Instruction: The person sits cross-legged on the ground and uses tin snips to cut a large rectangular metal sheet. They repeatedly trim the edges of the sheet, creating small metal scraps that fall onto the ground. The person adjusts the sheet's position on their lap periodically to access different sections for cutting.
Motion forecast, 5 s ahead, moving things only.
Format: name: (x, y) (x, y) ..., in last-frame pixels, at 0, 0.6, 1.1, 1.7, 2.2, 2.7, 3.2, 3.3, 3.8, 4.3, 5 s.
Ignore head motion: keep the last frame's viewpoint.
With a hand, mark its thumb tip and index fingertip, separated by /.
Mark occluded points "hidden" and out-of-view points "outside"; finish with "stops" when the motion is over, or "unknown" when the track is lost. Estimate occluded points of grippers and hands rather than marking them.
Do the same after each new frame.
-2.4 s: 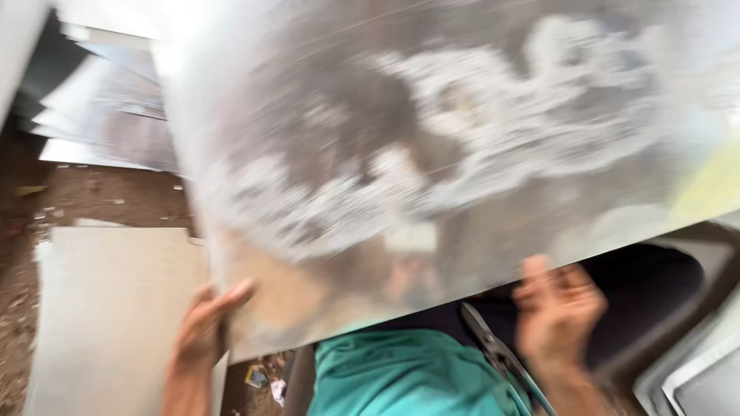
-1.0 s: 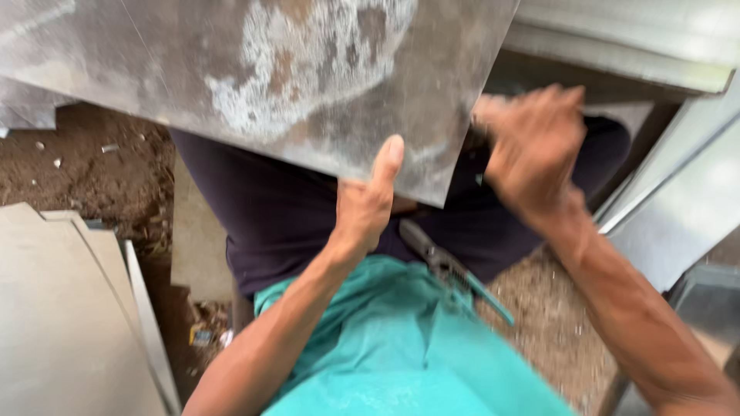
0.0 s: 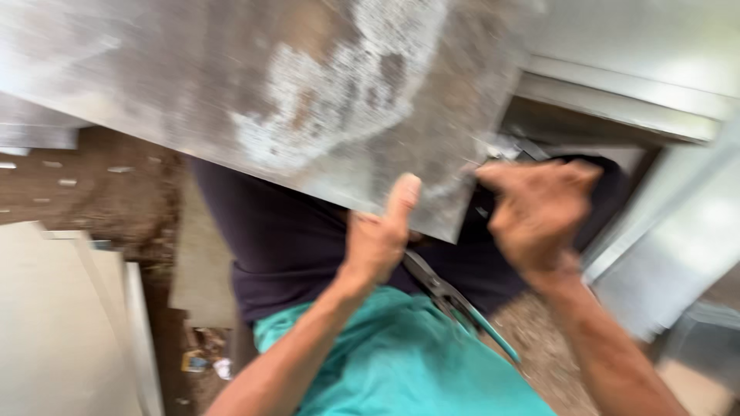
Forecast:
metal sheet with white stains: (295, 92) (290, 58) (356, 59) (363, 82) (346, 89) (259, 101) (263, 108) (267, 109) (257, 109) (238, 117) (224, 115)
tin snips with teal handles: (453, 303) (453, 303) (497, 294) (500, 207) (481, 233) (350, 247) (317, 250) (317, 251) (320, 257) (312, 244) (419, 235)
small dark notched marking gauge: (483, 179) (420, 205) stops
left hand: (415, 166)/(390, 144) (339, 157)/(346, 145) (488, 135)/(487, 140) (494, 147)/(492, 138) (505, 149)/(490, 159) (241, 236)/(244, 227) (234, 242)/(243, 237) (240, 241)/(249, 239) (260, 261)/(264, 267) (287, 260)/(290, 262) (211, 243)/(197, 224)
right hand: (521, 140)/(501, 141) (507, 285)/(515, 254) (474, 317)/(479, 300) (484, 275)/(464, 245) (468, 290)/(455, 283) (424, 289)/(382, 259) (393, 284)/(370, 265) (392, 283)/(375, 272) (390, 274)/(386, 273) (389, 266)/(384, 257) (471, 266)/(464, 264)

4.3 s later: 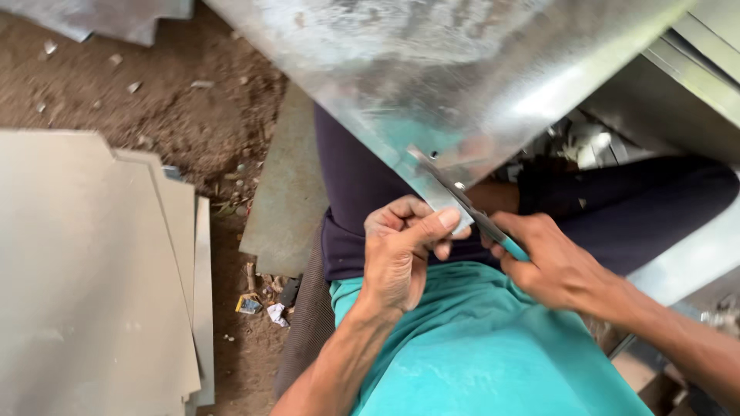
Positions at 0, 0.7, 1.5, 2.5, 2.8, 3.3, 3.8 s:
metal sheet with white stains: (445, 64) (448, 56) (417, 56) (410, 58) (510, 62) (534, 86) (517, 82)
tin snips with teal handles: (472, 210) (527, 241) (460, 183) (529, 215) (560, 242) (551, 242) (569, 229)
left hand: (448, 216)/(444, 219) (352, 171)/(351, 148) (325, 176)/(329, 155) (456, 152)/(450, 140) (611, 176)/(605, 163) (610, 186)/(606, 175) (609, 187)/(605, 179)
right hand: (508, 260)/(501, 250) (543, 289)/(536, 285) (514, 241)/(468, 218) (538, 281)/(514, 254) (528, 301)/(511, 252) (526, 283)/(517, 262) (530, 264)/(523, 246)

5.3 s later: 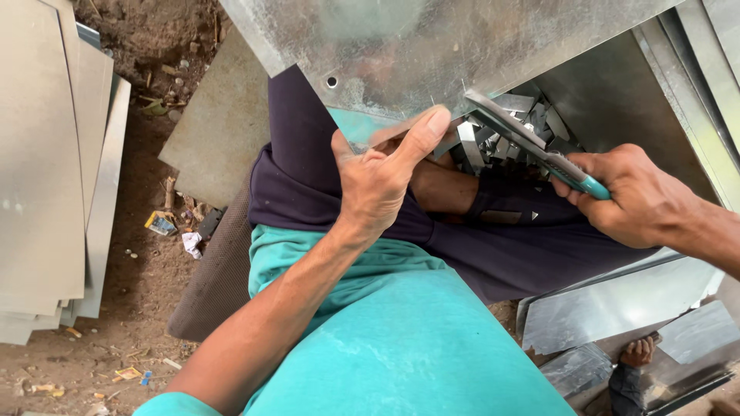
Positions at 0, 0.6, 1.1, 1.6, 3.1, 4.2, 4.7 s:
metal sheet with white stains: (428, 49) (405, 47) (431, 50) (427, 48) outside hidden hidden
tin snips with teal handles: (534, 147) (472, 169) (515, 159) (472, 188) (458, 274) stops
left hand: (437, 129)/(444, 111) (443, 127)/(445, 111) (432, 121)/(437, 113) (436, 125)/(438, 113) (466, 168)/(457, 162) unknown
right hand: (595, 199)/(582, 199) (458, 235)/(448, 231) (548, 213)/(533, 198) (470, 270)/(449, 230) (495, 236)/(491, 218) outside outside

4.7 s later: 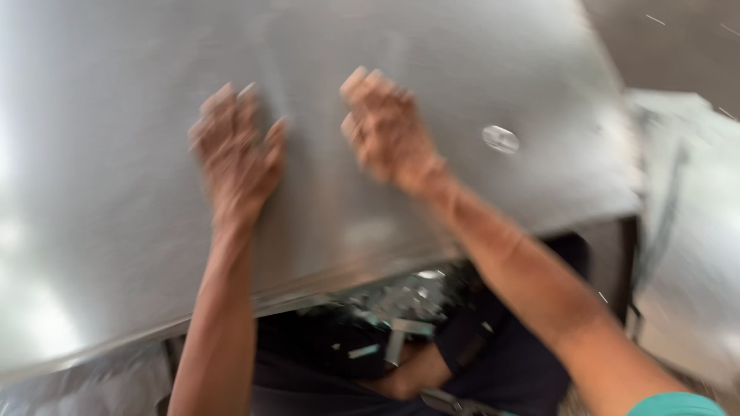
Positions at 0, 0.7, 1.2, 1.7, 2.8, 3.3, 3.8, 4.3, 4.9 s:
metal sheet with ring dent: (312, 144) (357, 177) (350, 271) (382, 264) (398, 277) (398, 277) (398, 277) (368, 340) (339, 344)
tin snips with teal handles: (460, 406) (460, 406) (460, 406) (460, 406) (460, 406) (460, 406) (460, 406) outside (423, 391)
small dark notched marking gauge: (457, 344) (457, 344) (523, 339) (612, 332) (595, 323) (515, 349) (538, 349) stops
left hand: (280, 131)/(248, 96) (326, 211)/(298, 174) (418, 322)/(415, 272) (494, 302)/(552, 280) (492, 314)/(545, 291) (501, 314)/(550, 289) (541, 373)/(523, 347) (324, 403)/(323, 393) outside/(371, 415)
right hand: (356, 125)/(354, 91) (465, 165)/(500, 120) (495, 382)/(472, 360) (612, 342)/(618, 334) (600, 328)/(604, 322) (551, 342)/(551, 337) outside/(552, 407) outside outside/(458, 401)

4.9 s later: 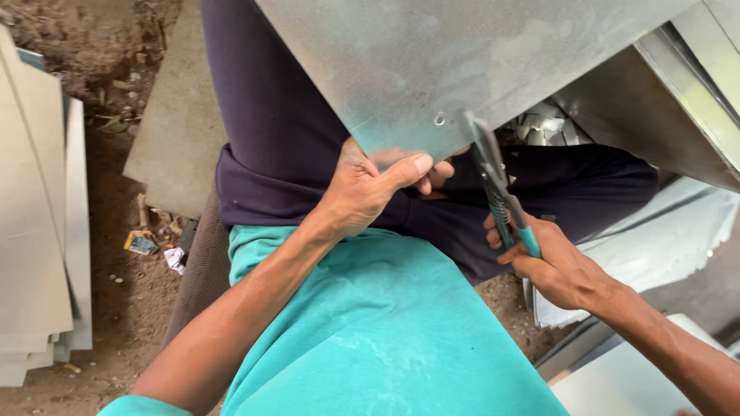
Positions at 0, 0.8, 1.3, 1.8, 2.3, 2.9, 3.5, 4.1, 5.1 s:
metal sheet with ring dent: (451, 60) (438, 16) (529, 46) (535, 50) (529, 29) (522, 8) outside outside outside
tin snips with teal handles: (499, 191) (598, 204) (588, 240) (579, 216) (608, 197) (622, 187) (580, 240) (611, 255) (682, 216)
left hand: (424, 162)/(436, 170) (492, 128)/(484, 128) (585, 172)/(570, 160) (594, 166)/(586, 155) (574, 162)/(568, 154) (556, 169)/(541, 181) (578, 136)/(573, 132) (559, 149)/(559, 143) (656, 164)/(651, 153)
right hand: (521, 265)/(491, 225) (536, 275)/(511, 243) (493, 285)/(485, 244) (482, 259)/(475, 241) (496, 236)/(487, 225) (503, 221)/(499, 207) (500, 279)/(493, 276) (510, 286)/(505, 278) (544, 231)/(539, 213)

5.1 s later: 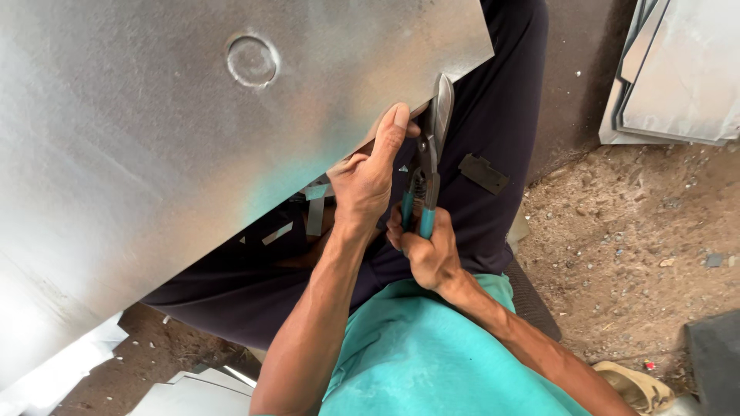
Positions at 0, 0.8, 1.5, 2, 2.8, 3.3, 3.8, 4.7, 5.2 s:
metal sheet with ring dent: (197, 127) (214, 202) (212, 202) (213, 192) (197, 178) (212, 186) (221, 192) (194, 194) (203, 186)
tin snips with teal handles: (430, 162) (363, 211) (325, 224) (394, 218) (402, 183) (418, 211) (385, 181) (376, 175) (446, 183)
left hand: (402, 122)/(403, 107) (252, 260)/(231, 239) (257, 260)/(243, 237) (248, 270)/(247, 248) (329, 162)/(336, 148) (230, 208)/(236, 197) (247, 208)/(268, 186) (342, 142)/(347, 128) (346, 147)/(341, 134)
right hand: (407, 237)/(393, 227) (421, 240)/(388, 229) (367, 245)/(354, 243) (443, 250)/(427, 241) (414, 253)/(408, 255) (463, 271)/(437, 256) (440, 226)/(430, 219) (364, 258)/(358, 253) (458, 244)/(453, 238)

